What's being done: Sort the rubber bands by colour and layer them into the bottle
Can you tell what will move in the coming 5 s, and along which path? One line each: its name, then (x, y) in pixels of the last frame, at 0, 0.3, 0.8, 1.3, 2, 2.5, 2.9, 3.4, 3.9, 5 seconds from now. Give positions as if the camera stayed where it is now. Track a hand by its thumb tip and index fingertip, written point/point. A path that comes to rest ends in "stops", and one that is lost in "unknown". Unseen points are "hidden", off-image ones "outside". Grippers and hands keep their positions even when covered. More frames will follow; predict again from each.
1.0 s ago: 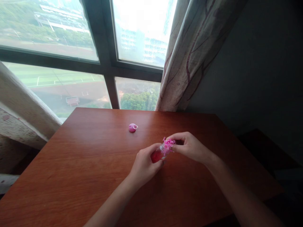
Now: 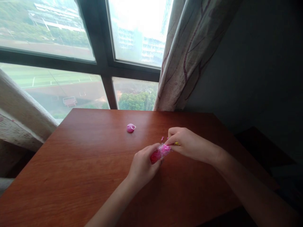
small clear plastic bottle: (158, 154) (157, 154) (157, 154) (157, 154) (156, 152) (155, 152) (154, 152) (154, 151) (147, 146) (147, 146)
bunch of pink rubber bands: (165, 149) (164, 150) (164, 150) (162, 150) (160, 149) (159, 148) (157, 150) (157, 149) (148, 144) (149, 144)
left hand: (160, 159)/(164, 151) (160, 158)/(164, 148) (160, 158)/(164, 147) (162, 158)/(164, 147) (160, 156)/(162, 145) (159, 155)/(160, 143) (159, 155)/(160, 143) (158, 155)/(159, 144) (152, 151)/(151, 140) (153, 152)/(152, 141)
right hand: (168, 146)/(166, 153) (171, 147)/(169, 156) (169, 145)/(167, 150) (165, 145)/(169, 152) (165, 145)/(162, 149) (165, 143)/(165, 142) (173, 155)/(158, 150) (178, 147)/(163, 145) (163, 138)/(161, 141) (172, 147)/(168, 148)

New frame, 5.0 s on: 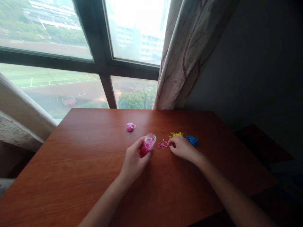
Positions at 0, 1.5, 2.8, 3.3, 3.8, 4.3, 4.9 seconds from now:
small clear plastic bottle: (147, 145) (147, 145) (152, 151) stops
bunch of pink rubber bands: (149, 143) (148, 143) (155, 150) stops
left hand: (153, 150)/(152, 140) (152, 150)/(151, 139) (156, 154)/(158, 144) stops
right hand: (171, 146)/(168, 147) (160, 146)/(162, 146) (162, 145)/(166, 155) (169, 151)/(160, 154) (170, 155)/(166, 159) unknown

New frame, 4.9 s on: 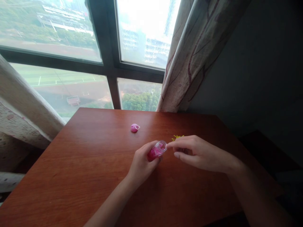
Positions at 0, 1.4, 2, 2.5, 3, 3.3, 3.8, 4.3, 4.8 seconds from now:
small clear plastic bottle: (157, 151) (158, 153) (158, 153) (158, 154) (159, 154) (160, 154) (169, 151) stops
bunch of pink rubber bands: (158, 150) (159, 152) (159, 152) (160, 153) (161, 153) (161, 154) (169, 152) stops
bunch of yellow rubber bands: (178, 138) (178, 138) (182, 137) (181, 136) (182, 137) (189, 137) (203, 138) (196, 146) (192, 143)
left hand: (160, 156)/(162, 144) (162, 158)/(163, 147) (161, 159)/(162, 148) (160, 160)/(163, 148) (161, 160)/(164, 148) (161, 160)/(164, 148) (167, 157)/(173, 146) (169, 155)/(173, 145) (171, 155)/(173, 144)
right hand: (177, 154)/(166, 154) (190, 143)/(187, 137) (177, 147)/(183, 141) (182, 142)/(182, 141) (183, 143)/(183, 144) (186, 143)/(187, 147) (189, 147)/(189, 150) (190, 153)/(190, 155) (185, 148)/(186, 153)

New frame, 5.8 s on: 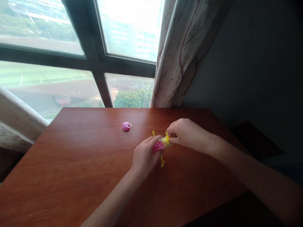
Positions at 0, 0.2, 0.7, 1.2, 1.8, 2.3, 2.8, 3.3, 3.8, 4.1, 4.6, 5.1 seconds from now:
small clear plastic bottle: (160, 145) (160, 146) (161, 145) (162, 141) (164, 140) (162, 140) (159, 139) (160, 140) (159, 140) (158, 140) (129, 131) (131, 132)
bunch of pink rubber bands: (158, 146) (159, 147) (160, 147) (161, 143) (162, 142) (160, 143) (157, 142) (157, 143) (156, 142) (155, 142) (129, 137) (131, 138)
bunch of yellow rubber bands: (166, 140) (166, 140) (167, 141) (168, 136) (169, 136) (167, 137) (164, 135) (165, 136) (162, 138) (162, 137) (129, 129) (131, 129)
left hand: (161, 149)/(163, 138) (162, 149)/(163, 138) (162, 150)/(164, 138) (165, 145)/(166, 133) (169, 143)/(170, 133) (167, 144)/(167, 133) (164, 144)/(165, 133) (165, 145)/(165, 133) (164, 144)/(164, 132) (162, 144)/(163, 132) (138, 136)/(134, 128) (139, 137)/(135, 130)
right hand: (171, 139)/(172, 141) (171, 139)/(174, 145) (172, 139)/(173, 145) (171, 134)/(173, 134) (174, 135)/(171, 133) (173, 135)/(171, 133) (173, 139)/(168, 136) (178, 132)/(171, 134) (177, 144)/(163, 138) (177, 143)/(164, 140) (141, 132)/(137, 128) (149, 138)/(146, 140)

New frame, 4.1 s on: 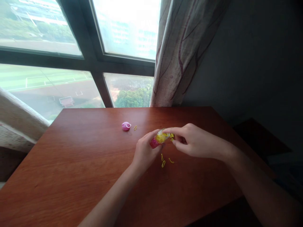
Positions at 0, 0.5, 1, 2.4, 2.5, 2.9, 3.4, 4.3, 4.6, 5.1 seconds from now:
small clear plastic bottle: (158, 139) (128, 131) (130, 132) (140, 137) (139, 136) (139, 136) (139, 137) (141, 137) (143, 139) (146, 141)
bunch of pink rubber bands: (155, 142) (128, 137) (130, 138) (138, 142) (138, 142) (138, 142) (138, 142) (139, 143) (141, 144) (143, 146)
bunch of yellow rubber bands: (161, 137) (128, 129) (130, 130) (141, 134) (140, 134) (140, 134) (140, 134) (142, 135) (144, 137) (147, 138)
left hand: (162, 144)/(163, 132) (138, 136)/(133, 128) (138, 138)/(134, 130) (146, 142)/(143, 132) (146, 141)/(143, 132) (146, 142)/(143, 132) (146, 141)/(143, 132) (146, 143)/(145, 132) (148, 145)/(147, 133) (151, 146)/(150, 134)
right hand: (177, 143)/(164, 140) (141, 131)/(137, 128) (149, 138)/(147, 140) (164, 166)/(167, 158) (163, 164)/(164, 159) (172, 148)/(169, 149) (163, 157)/(162, 156) (175, 130)/(172, 128) (172, 140)/(166, 132) (173, 140)/(169, 141)

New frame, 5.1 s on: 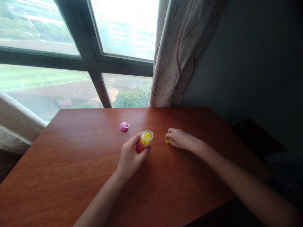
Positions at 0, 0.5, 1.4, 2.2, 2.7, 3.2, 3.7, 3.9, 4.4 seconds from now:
small clear plastic bottle: (144, 141) (150, 145) (161, 149) (159, 148) stops
bunch of pink rubber bands: (141, 146) (147, 149) (157, 153) (155, 152) stops
bunch of yellow rubber bands: (146, 139) (152, 144) (162, 147) (161, 146) stops
small bunch of yellow rubber bands: (169, 140) (175, 134) (169, 139) (166, 139) (165, 138) (161, 140) (161, 141) (163, 140) (157, 144)
left hand: (149, 147)/(148, 134) (152, 149)/(154, 138) (158, 153)/(161, 143) (161, 154)/(161, 143) stops
right hand: (172, 140)/(168, 141) (175, 136)/(171, 138) (171, 141)/(166, 138) (170, 139)/(166, 139) (169, 139)/(165, 139) (169, 136)/(162, 138) (169, 134)/(161, 136) (169, 136)/(160, 131) (167, 139)/(153, 130)

